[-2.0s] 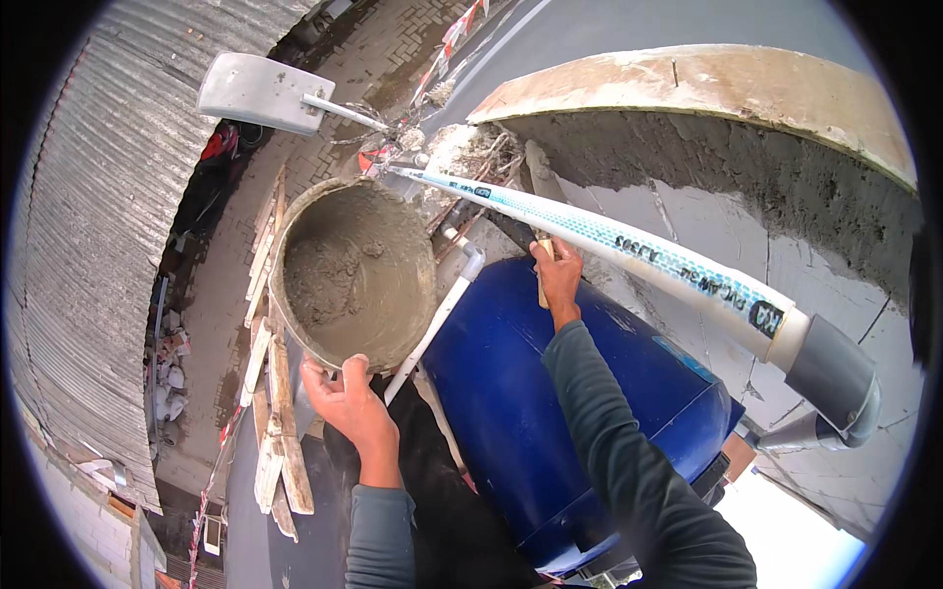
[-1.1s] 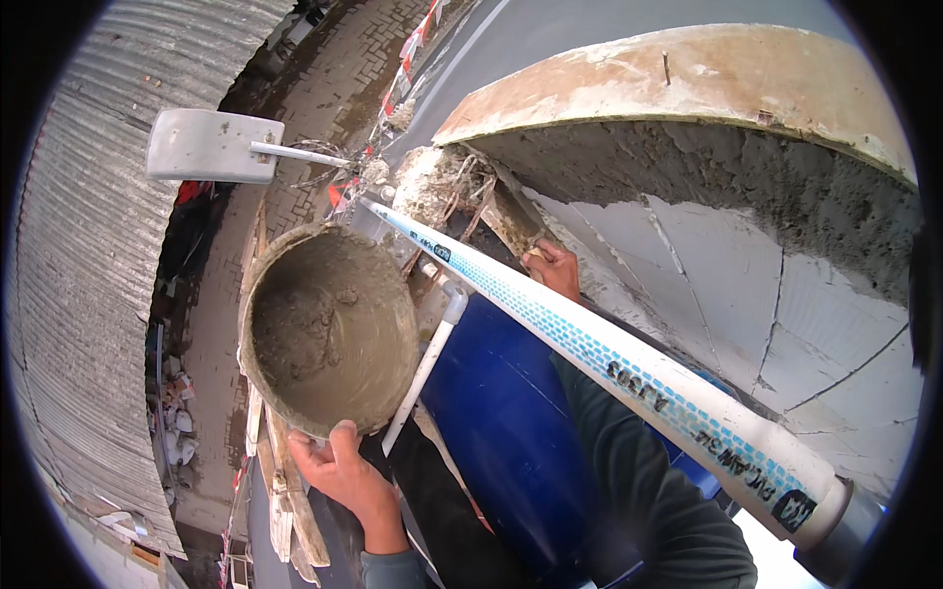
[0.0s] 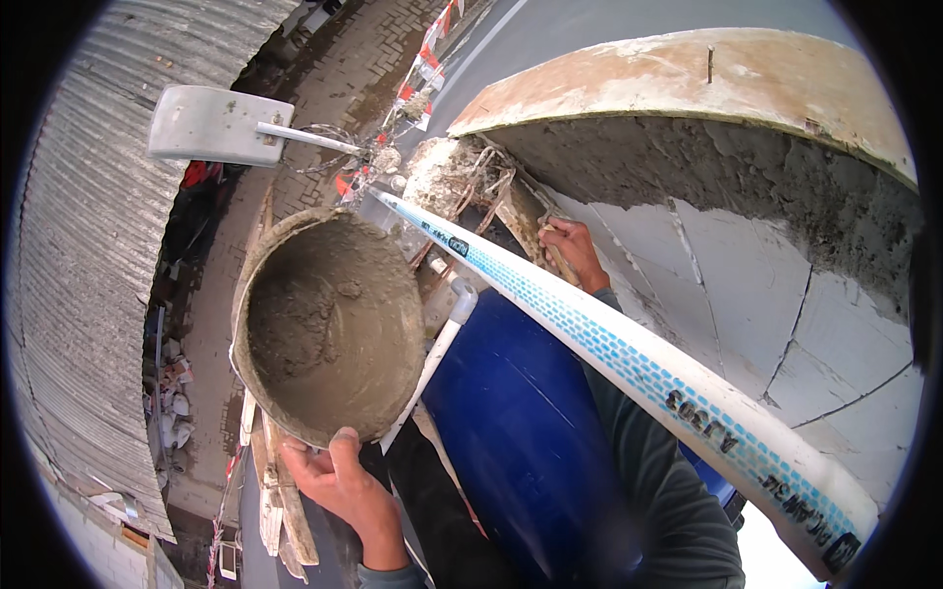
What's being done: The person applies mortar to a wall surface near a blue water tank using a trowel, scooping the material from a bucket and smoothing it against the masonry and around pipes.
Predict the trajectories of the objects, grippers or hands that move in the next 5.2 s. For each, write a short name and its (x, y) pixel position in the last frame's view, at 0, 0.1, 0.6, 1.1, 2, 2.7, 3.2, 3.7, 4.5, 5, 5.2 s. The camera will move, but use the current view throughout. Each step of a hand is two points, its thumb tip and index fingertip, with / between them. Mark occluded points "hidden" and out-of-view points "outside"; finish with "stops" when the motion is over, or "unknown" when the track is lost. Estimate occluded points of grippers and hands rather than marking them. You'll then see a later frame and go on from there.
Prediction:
trowel with wooden handle: (545, 218) (544, 215) (540, 208) (542, 207) (541, 204) (542, 203) (560, 215) (565, 230) (568, 261) (563, 225) (563, 243)
left hand: (344, 435)/(317, 421) (344, 435)/(317, 419) (340, 430)/(315, 415) (337, 427)/(313, 414) (337, 425)/(309, 404) (341, 424)/(314, 409) (340, 422)/(318, 409) (338, 419)/(319, 410) (340, 422)/(311, 402) (342, 420)/(313, 396) (341, 419)/(307, 396)
right hand: (542, 234)/(547, 218) (539, 230)/(540, 219) (534, 216)/(537, 224) (534, 217)/(536, 221) (533, 216)/(535, 223) (536, 216)/(539, 219) (555, 227)/(556, 230) (563, 241)/(563, 246) (564, 271)/(561, 273) (556, 237)/(562, 238) (557, 255)/(560, 257)

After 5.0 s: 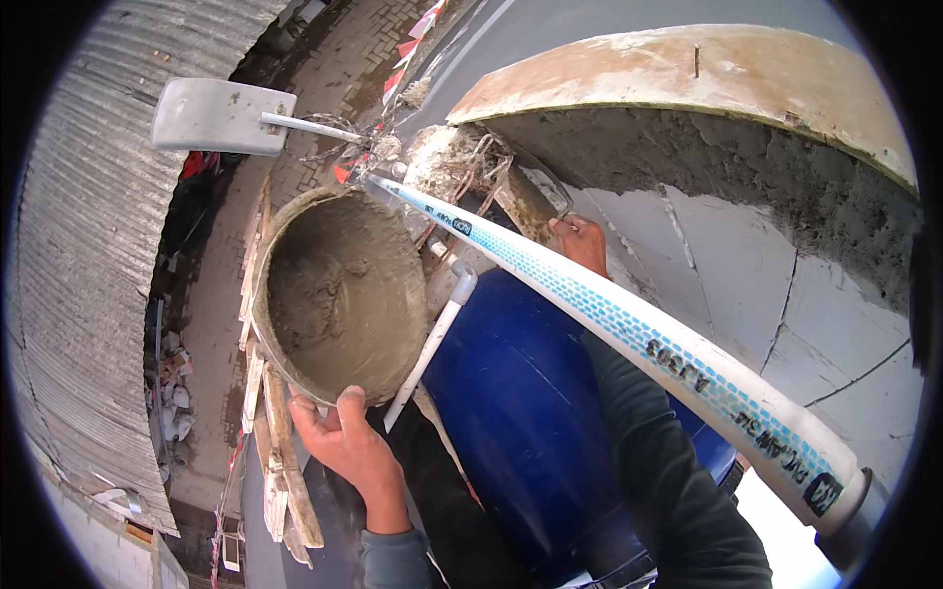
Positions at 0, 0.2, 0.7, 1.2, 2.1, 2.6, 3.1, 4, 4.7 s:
white mortar bucket: (340, 297) (339, 298) (339, 295) (337, 297) (341, 294) (336, 285) (386, 114) (418, 94) (413, 99)
trowel with wooden handle: (560, 211) (560, 228) (558, 209) (547, 197) (544, 190) (541, 193) (542, 192) (544, 183) (550, 190)
left hand: (351, 396)/(322, 374) (350, 395)/(316, 374) (349, 389)/(327, 381) (354, 393)/(329, 379) (352, 388)/(330, 378) (341, 387)/(320, 377) (384, 132)/(367, 120) (430, 131)/(424, 102) (426, 137)/(422, 113)
right hand: (552, 222)/(559, 222) (554, 239)/(557, 241) (554, 220)/(557, 232) (540, 208)/(548, 213) (535, 198)/(542, 209) (537, 202)/(543, 217) (532, 199)/(543, 217) (524, 188)/(535, 205) (538, 204)/(552, 218)

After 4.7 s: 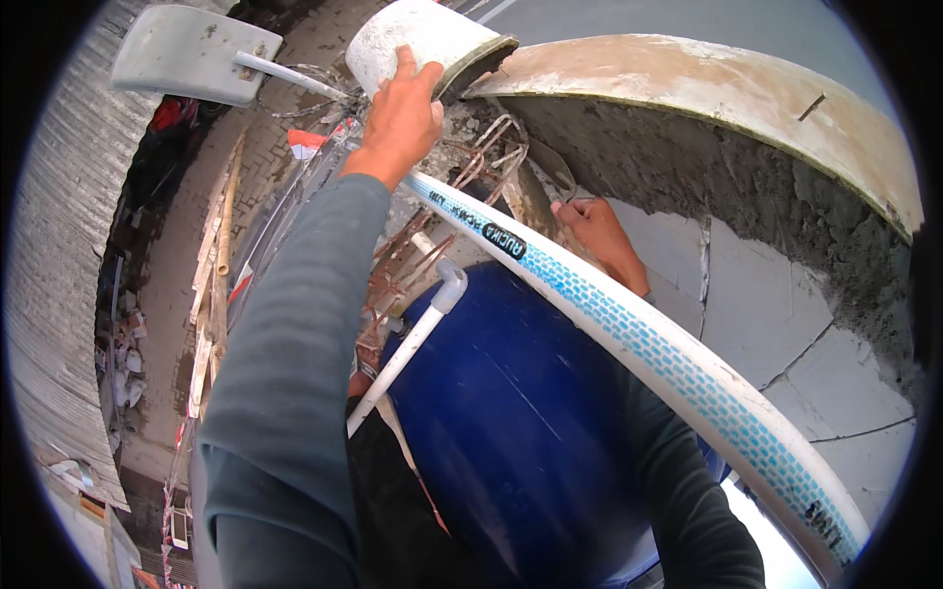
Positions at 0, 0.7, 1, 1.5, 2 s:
trowel with wooden handle: (566, 191) (608, 225) (559, 189) (538, 166) (521, 148)
left hand: (433, 104)/(434, 74) (415, 121)/(417, 93) (421, 126)/(423, 96) stops
right hand: (550, 206)/(562, 224) (607, 232)/(605, 259) (560, 237)/(567, 246) (560, 189)/(562, 196) (534, 159)/(535, 168)

